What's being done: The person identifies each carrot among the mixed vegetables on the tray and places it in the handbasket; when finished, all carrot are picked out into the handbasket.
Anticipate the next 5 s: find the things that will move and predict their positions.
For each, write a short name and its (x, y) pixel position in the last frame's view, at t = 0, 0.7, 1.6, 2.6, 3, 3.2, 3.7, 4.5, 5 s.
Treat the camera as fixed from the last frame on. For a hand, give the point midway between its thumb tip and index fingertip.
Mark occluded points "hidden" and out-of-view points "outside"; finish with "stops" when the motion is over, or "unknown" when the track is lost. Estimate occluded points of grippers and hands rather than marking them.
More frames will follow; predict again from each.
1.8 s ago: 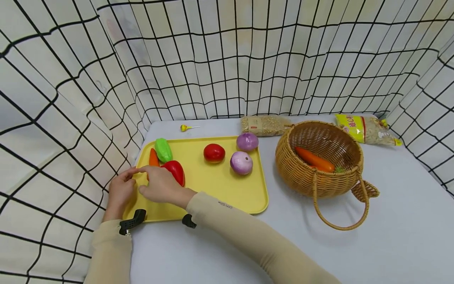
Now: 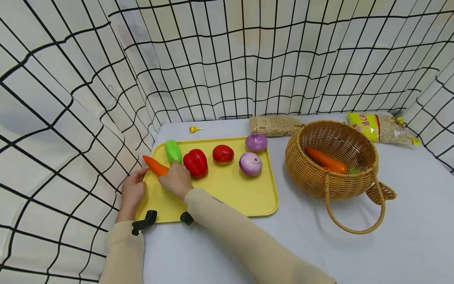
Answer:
orange carrot with green top: (157, 167) (163, 160) (184, 141) (287, 121) (326, 123) (336, 130) (334, 141) (324, 154) (325, 159)
red bell pepper: (196, 163) (205, 160) stops
right hand: (159, 174) (164, 163) (191, 139) (296, 119) (334, 122) (346, 128) (339, 133) (323, 144) (344, 131)

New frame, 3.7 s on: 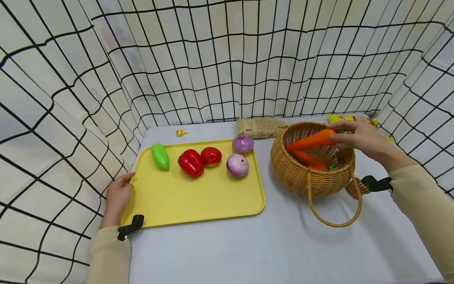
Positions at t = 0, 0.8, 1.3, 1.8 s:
orange carrot with green top: (314, 140) (306, 153) (307, 158) (307, 158)
right hand: (319, 133) (306, 144) (324, 131) (332, 130)

